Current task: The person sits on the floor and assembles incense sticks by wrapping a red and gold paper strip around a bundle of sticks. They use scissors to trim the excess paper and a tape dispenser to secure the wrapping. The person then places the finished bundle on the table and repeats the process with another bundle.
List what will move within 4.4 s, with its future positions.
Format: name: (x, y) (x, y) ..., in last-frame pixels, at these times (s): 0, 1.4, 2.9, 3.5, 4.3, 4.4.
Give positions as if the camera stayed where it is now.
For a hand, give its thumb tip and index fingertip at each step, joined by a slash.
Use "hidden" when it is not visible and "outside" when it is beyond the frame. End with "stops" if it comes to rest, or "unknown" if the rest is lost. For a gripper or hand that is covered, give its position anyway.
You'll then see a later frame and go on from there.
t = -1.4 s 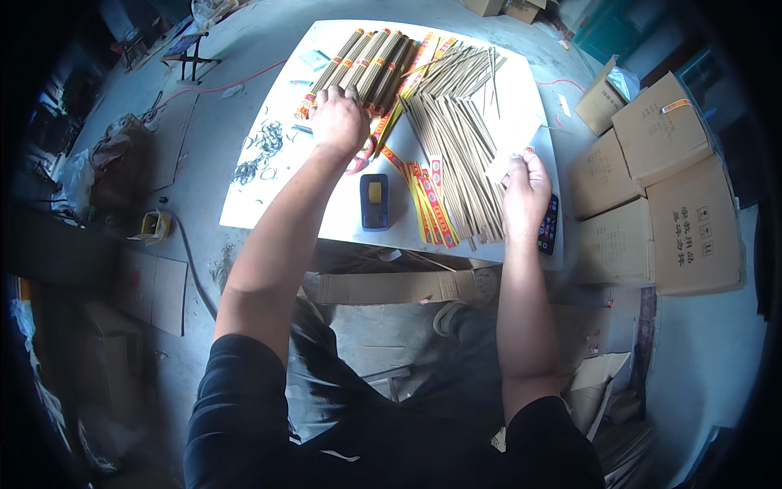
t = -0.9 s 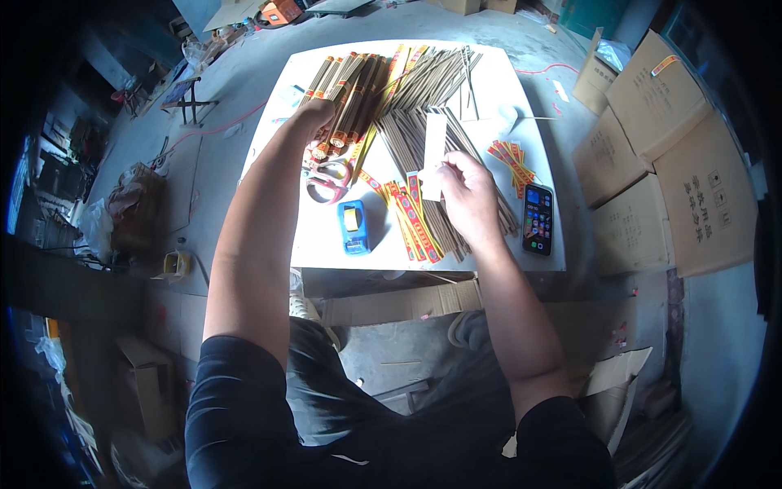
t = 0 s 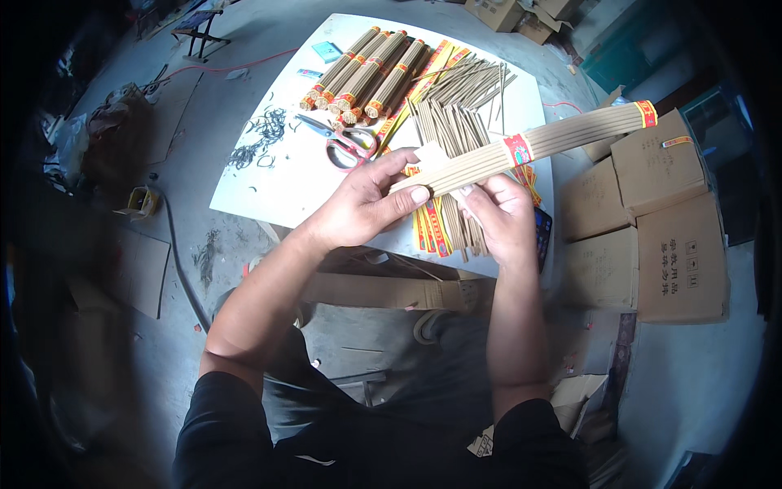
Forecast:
incense bundle with red and gold bands: (518, 149) (499, 183) (475, 232) (458, 253) (490, 242) (490, 241)
red and gold paper strip: (436, 163) (452, 227) (452, 236) (447, 254) (424, 251) (420, 251)
left hand: (423, 190)/(432, 161) (428, 210)/(443, 187) (433, 254)/(436, 232) (413, 269)/(430, 238) (424, 262)/(393, 263) (422, 261)/(395, 264)
right hand: (461, 185)/(452, 179) (461, 229)/(458, 219) (451, 227)/(463, 204) (445, 238)/(447, 221) (431, 244)/(440, 239) (426, 245)/(436, 240)

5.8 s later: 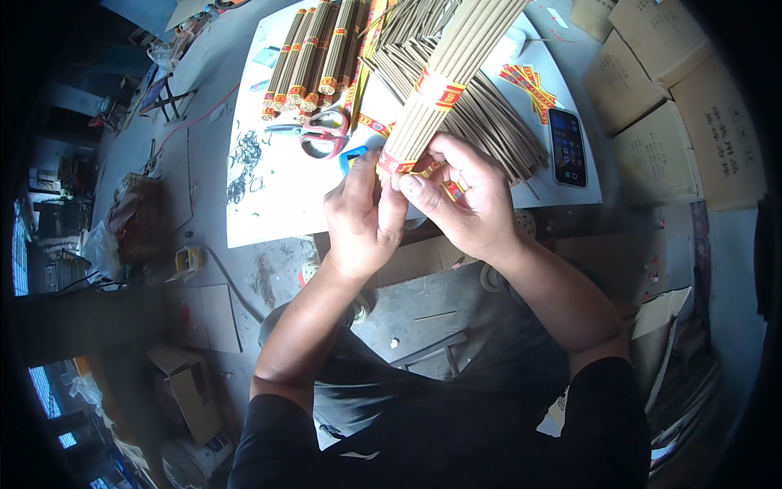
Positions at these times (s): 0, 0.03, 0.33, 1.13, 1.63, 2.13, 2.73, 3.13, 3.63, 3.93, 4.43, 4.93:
incense bundle with red and gold bands: (440, 88) (443, 91) (461, 110) (472, 120) (453, 99) (433, 84) (370, 36) (362, 29) (348, 16) (334, 13) (308, 28) (311, 39)
red and gold paper strip: (396, 163) (396, 163) (395, 175) (403, 182) (402, 168) (405, 155) (534, 74) (537, 83) (531, 84) (522, 58) (531, 80) (519, 77)
left hand: (394, 178)/(385, 147) (394, 179)/(382, 145) (409, 186)/(379, 150) (416, 192)/(387, 141) (415, 181)/(385, 129) (405, 167)/(377, 123) (375, 128)/(364, 96) (367, 121)/(364, 92) (353, 105)/(359, 81) (341, 102)/(356, 82) (322, 117)/(329, 89) (322, 127)/(340, 113)
right hand: (409, 176)/(406, 155) (406, 179)/(405, 156) (407, 184)/(412, 162) (411, 191)/(421, 161) (402, 172)/(412, 148) (423, 155)/(412, 146) (538, 88)/(536, 88) (540, 91)/(546, 84) (541, 100)/(540, 95) (537, 71)/(538, 72) (531, 94)/(542, 91) (521, 74)/(528, 70)

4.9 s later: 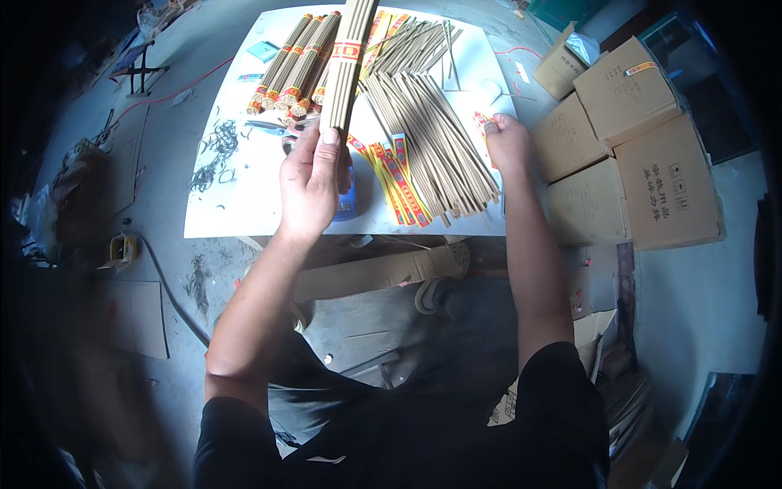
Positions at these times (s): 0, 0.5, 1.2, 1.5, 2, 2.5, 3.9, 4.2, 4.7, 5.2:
incense bundle with red and gold bands: (348, 51) (426, 158) (336, 49) (325, 33) (309, 57) stops
left hand: (334, 133)/(347, 125) (400, 248)/(393, 226) (322, 106)/(302, 109) (316, 59)/(307, 66) outside (222, 450)/(291, 314) (515, 342)/(569, 232) (356, 259)/(350, 250) (399, 218)/(400, 202) (410, 220)/(411, 204)
right hand: (486, 123)/(493, 120) (412, 130)/(404, 124) (426, 131)/(421, 122) (407, 154)/(413, 135) (399, 166)/(407, 146) (396, 303)/(396, 291) (506, 373)/(507, 373) (520, 359)/(521, 357) (549, 243)/(551, 230) (462, 174)/(472, 169)

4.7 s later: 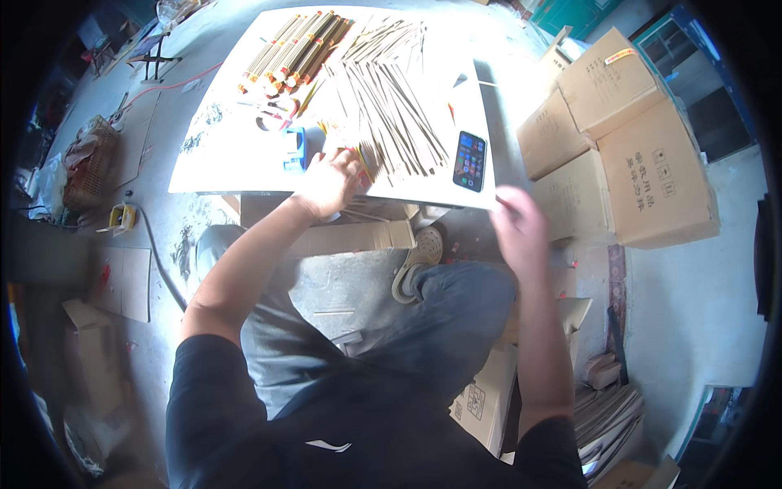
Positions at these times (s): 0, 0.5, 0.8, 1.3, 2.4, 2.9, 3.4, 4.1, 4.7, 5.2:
bunch of loose incense sticks: hidden hidden hidden (378, 125) (352, 119) (317, 73) (354, 118) (352, 134) stops
single incense stick: hidden hidden hidden hidden (422, 82) (352, 40) (366, 118) hidden hidden hidden
left hand: (356, 183)/(359, 170) (361, 181)/(363, 166) (362, 172)/(366, 163) (390, 134)/(396, 135) (352, 143)/(363, 151) (324, 118)/(339, 120) (345, 143)/(360, 152) (348, 148)/(354, 164) (333, 136)/(338, 146) (340, 143)/(345, 149)
right hand: (502, 209)/(505, 197) (426, 151)/(439, 148) (422, 146)/(434, 145) (422, 129)/(427, 142) (425, 93)/(439, 75) (360, 82)/(366, 90) (349, 120)/(345, 125) (343, 131)/(341, 136) (343, 123)/(339, 128) (342, 126)/(339, 129)

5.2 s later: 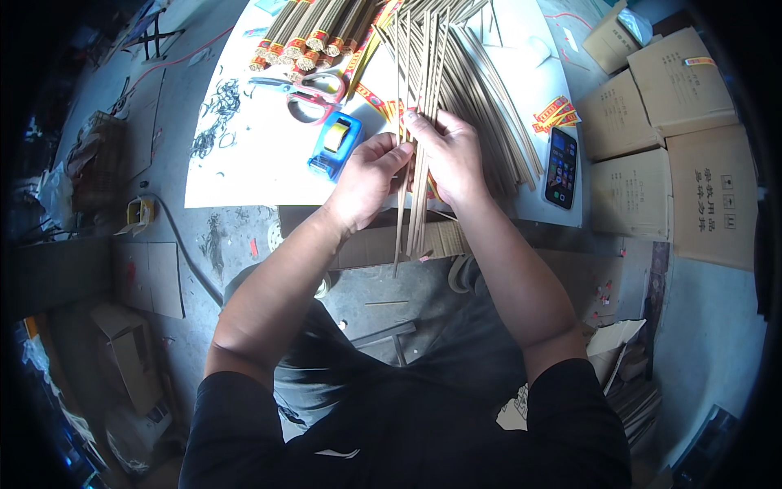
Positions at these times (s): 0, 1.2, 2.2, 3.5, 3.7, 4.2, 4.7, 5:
bunch of loose incense sticks: (419, 132) (405, 134) (390, 136) (381, 127) (381, 126) (371, 114) (369, 105) (364, 103)
few loose incense sticks: hidden hidden hidden (512, 105) (512, 105) (503, 108) (523, 68) (447, 67)
left hand: (409, 142)/(415, 151) (396, 140)/(405, 146) (406, 148)/(412, 148) (396, 162)/(398, 146) (387, 159)/(387, 148) (383, 142)/(389, 135) (383, 133)/(393, 127) (390, 122)/(395, 128)
right hand: (409, 118)/(404, 120) (410, 111)/(404, 115) (411, 106)/(408, 122) (404, 102)/(415, 117) (522, 97)/(533, 97) (510, 135)/(517, 136) (521, 111)/(518, 124) (459, 117)/(454, 127)

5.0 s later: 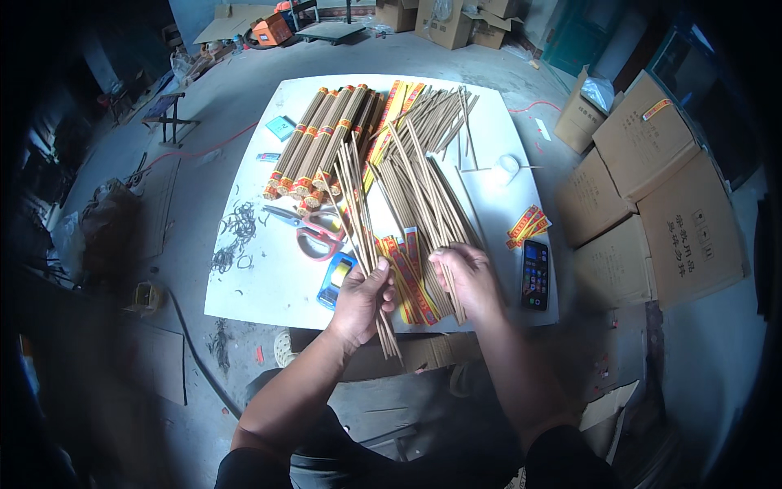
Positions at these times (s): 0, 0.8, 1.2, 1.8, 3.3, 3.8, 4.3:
bunch of loose incense sticks: (363, 244) (367, 252) (360, 260) (359, 258) (352, 253) (349, 260) (357, 261)
few loose incense sticks: (428, 214) (386, 265) (382, 259) (377, 266) hidden hidden hidden
left hand: (384, 262)/(389, 266) (383, 268)/(386, 269) (375, 267)/(379, 267) (374, 266)/(379, 264) (379, 261)/(380, 264) (373, 263)/(376, 267) (379, 267)/(378, 254)
right hand: (440, 252)/(437, 261) (386, 283)/(387, 293) (382, 280)/(388, 297) (379, 284)/(389, 296) (401, 272)/(397, 277) (392, 281)/(387, 287) (390, 286)/(392, 294)

